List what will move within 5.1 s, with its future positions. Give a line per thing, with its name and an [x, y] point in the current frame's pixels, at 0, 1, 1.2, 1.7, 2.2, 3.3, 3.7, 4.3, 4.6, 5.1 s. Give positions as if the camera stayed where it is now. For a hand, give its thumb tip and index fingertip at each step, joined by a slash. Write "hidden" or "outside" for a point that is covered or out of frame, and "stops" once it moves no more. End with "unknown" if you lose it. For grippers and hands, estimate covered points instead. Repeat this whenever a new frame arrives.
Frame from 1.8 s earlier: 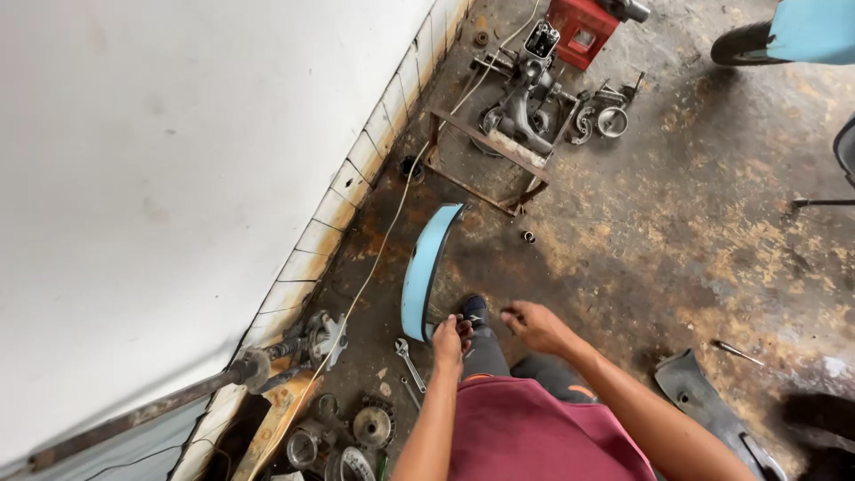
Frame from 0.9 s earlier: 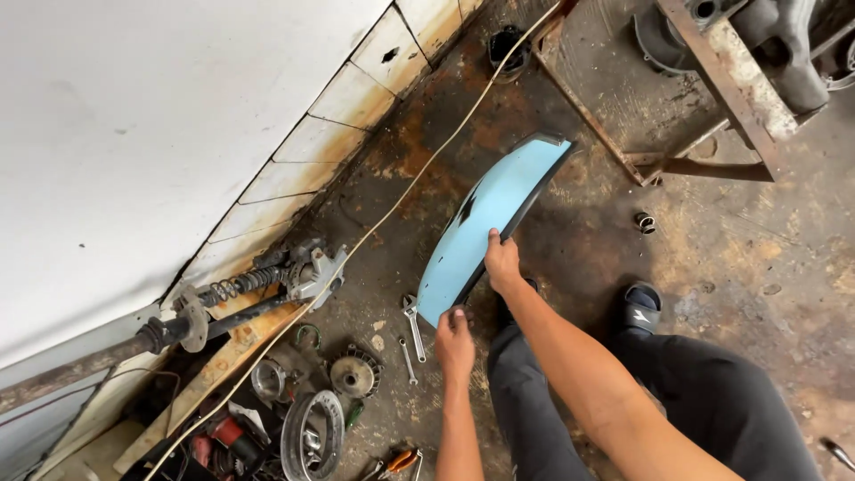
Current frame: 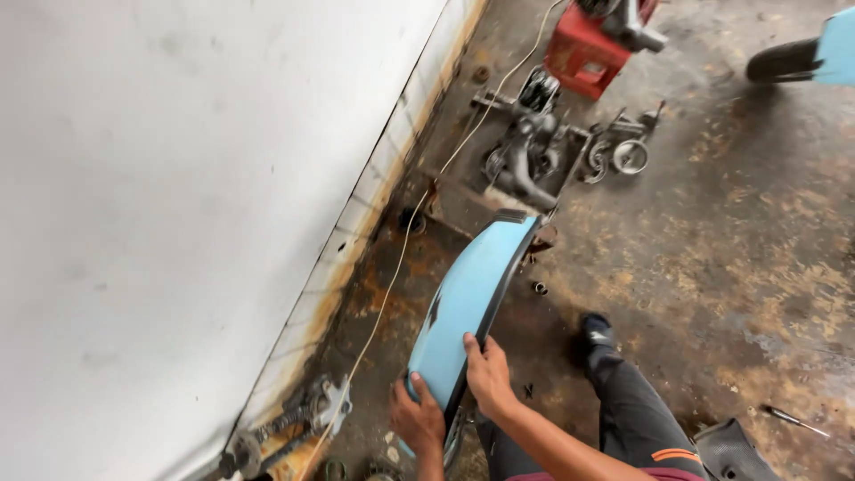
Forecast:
light blue scooter side cowl with black rubber trim: [462, 310] [721, 334] [750, 292] [854, 246] outside outside outside outside outside outside
left hand: [415, 376]/[412, 385] [642, 402]/[597, 384] [660, 354]/[608, 345] [767, 285]/[715, 286] outside outside outside outside outside outside
right hand: [470, 339]/[468, 340] [802, 362]/[789, 402] [853, 311]/[834, 351] outside outside outside outside outside outside outside

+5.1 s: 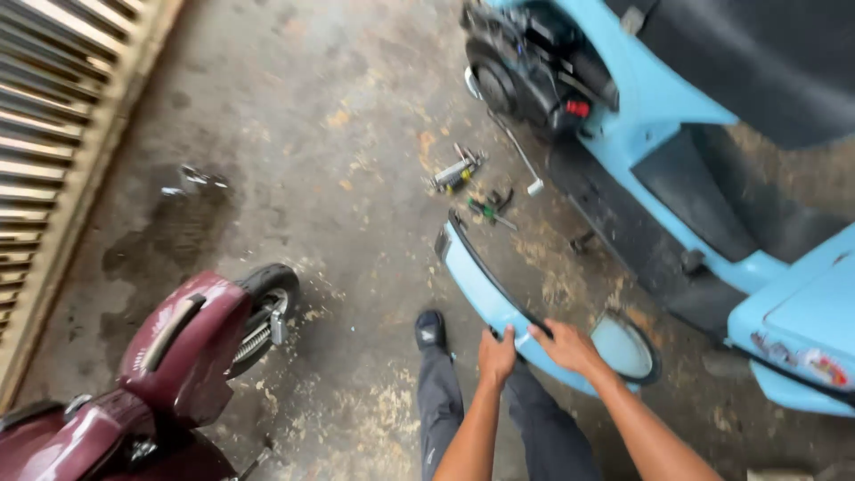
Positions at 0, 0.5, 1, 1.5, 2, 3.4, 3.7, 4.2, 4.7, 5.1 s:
light blue scooter side cowl with black rubber trim: [516, 323] [516, 300] [527, 311] [530, 320] [533, 343] [514, 363] [516, 365] [510, 361] stops
left hand: [511, 324]/[490, 329] [461, 274]/[450, 279] [481, 266]/[467, 257] [479, 265]/[470, 258] [468, 239]/[480, 251] [424, 253]/[440, 247] [423, 250]/[430, 238] [428, 264]/[422, 247] [417, 261]/[412, 248] [416, 264]/[412, 252]
right hand: [533, 330]/[544, 332] [527, 301]/[542, 312] [545, 312]/[560, 317] [534, 322]/[549, 324] [513, 356]/[531, 362] [464, 367]/[484, 361] [459, 294]/[469, 276] [444, 271]/[450, 255] [461, 280]/[463, 275] [460, 292]/[461, 285]

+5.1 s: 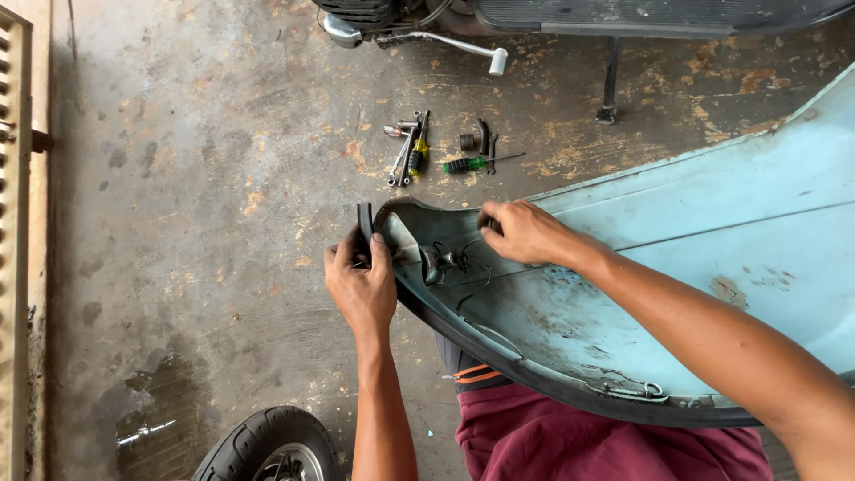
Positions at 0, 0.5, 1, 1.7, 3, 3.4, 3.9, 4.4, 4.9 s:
light blue scooter side cowl with black rubber trim: [661, 254] [651, 261] [638, 266] stops
left hand: [380, 238]/[362, 227] [350, 238]/[353, 226] [352, 247]/[355, 239] [358, 244]/[358, 237] [347, 242]/[349, 233] [381, 237]/[364, 248] [372, 230]/[365, 244] [367, 231]/[364, 244] [374, 230]/[365, 226]
right hand: [488, 236]/[484, 230] [409, 229]/[394, 184] [396, 236]/[383, 209] [394, 239]/[386, 207] [390, 233]/[390, 207] stops

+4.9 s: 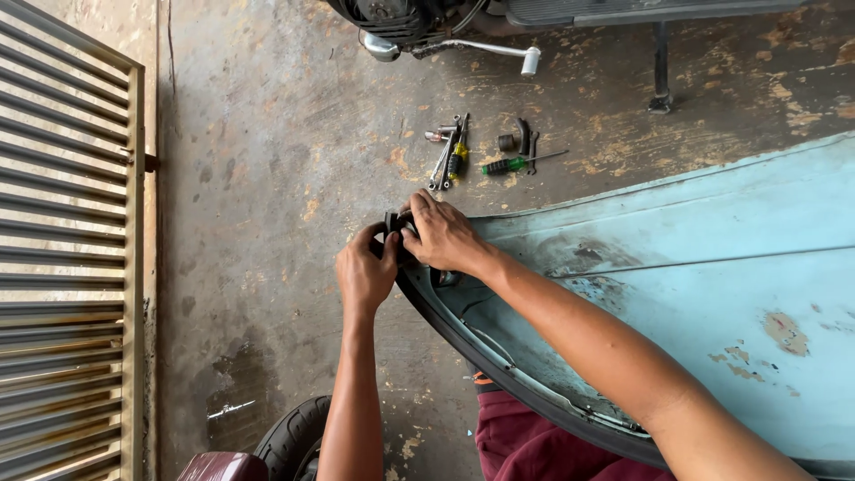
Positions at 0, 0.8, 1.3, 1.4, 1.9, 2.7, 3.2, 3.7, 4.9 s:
light blue scooter side cowl with black rubber trim: [679, 275] [682, 278] [681, 278] [678, 280] [680, 283] [676, 276] [668, 277] [653, 271] [644, 267]
left hand: [392, 235]/[385, 231] [391, 231]/[385, 234] [403, 252]/[390, 249] [399, 247]/[389, 247] [402, 245]/[391, 243] [393, 236]/[387, 233] [388, 231]/[385, 235] [380, 226]/[394, 219] [355, 219]/[384, 210]
right hand: [405, 234]/[408, 211] [408, 235]/[411, 213] [411, 232]/[415, 212] [411, 234]/[416, 213] [412, 233]/[416, 213] [407, 236]/[411, 214] [411, 239]/[406, 221] [416, 237]/[411, 227] [468, 233]/[472, 225]

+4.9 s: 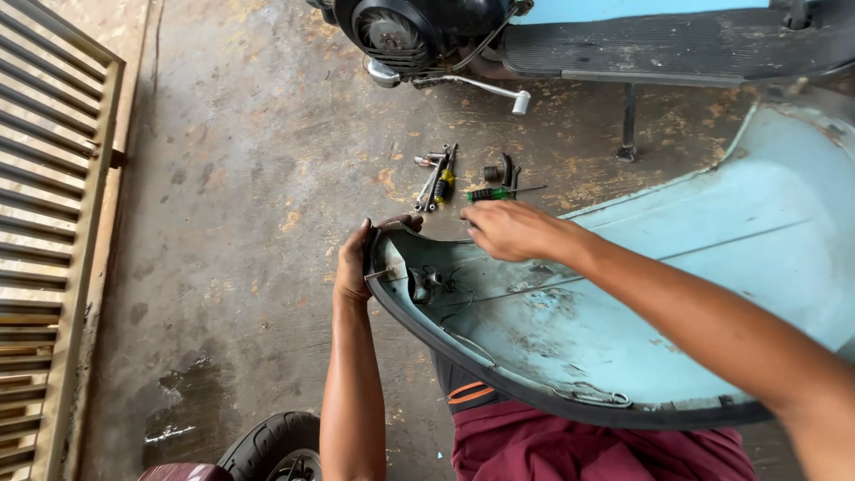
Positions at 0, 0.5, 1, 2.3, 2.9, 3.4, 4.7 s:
light blue scooter side cowl with black rubber trim: [628, 274] [644, 286] [636, 279] [645, 276] [641, 278] [633, 281] [592, 296]
left hand: [370, 210]/[396, 207] [393, 211]/[406, 224] [364, 228]/[397, 230] [448, 276]/[449, 260] [553, 378]/[529, 362] [566, 399]/[522, 355] [709, 173]/[697, 139]
right hand: [475, 232]/[477, 228] [497, 317]/[494, 309] [479, 375]/[458, 329] [509, 391]/[491, 332] [665, 393]/[680, 356] [618, 392]/[665, 383] [786, 158]/[758, 138]

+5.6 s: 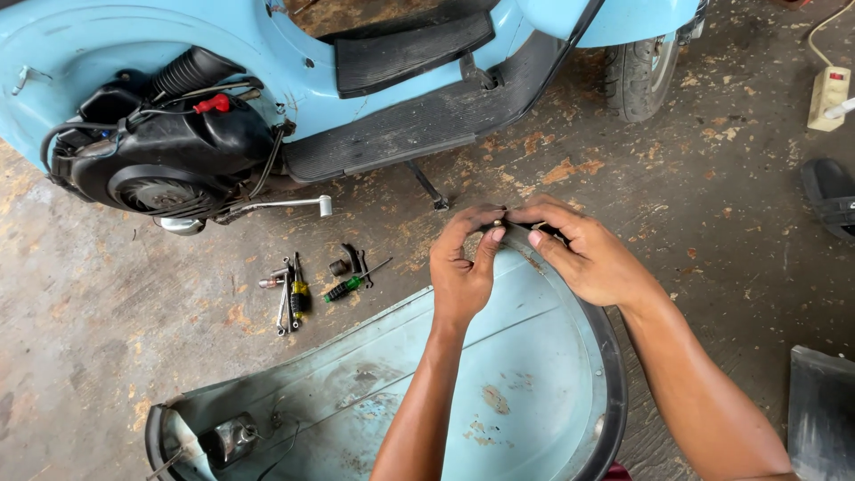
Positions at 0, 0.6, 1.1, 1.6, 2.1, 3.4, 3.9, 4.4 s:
light blue scooter side cowl with black rubber trim: [407, 381] [399, 378] [402, 379] [401, 377] [428, 379] [417, 385] [420, 387] [435, 379]
left hand: [504, 226]/[501, 216] [496, 228]/[497, 240] [497, 232]/[500, 231] [462, 225]/[466, 205] [484, 217]/[472, 206] [487, 207]/[481, 204] [486, 205]/[483, 206] [475, 207]/[472, 199]
right hand: [536, 236]/[513, 221] [535, 239]/[510, 226] [535, 238]/[508, 225] [537, 227]/[506, 217] [523, 207]/[500, 199] [498, 211]/[500, 195] [495, 205]/[495, 192] [500, 195]/[503, 183]

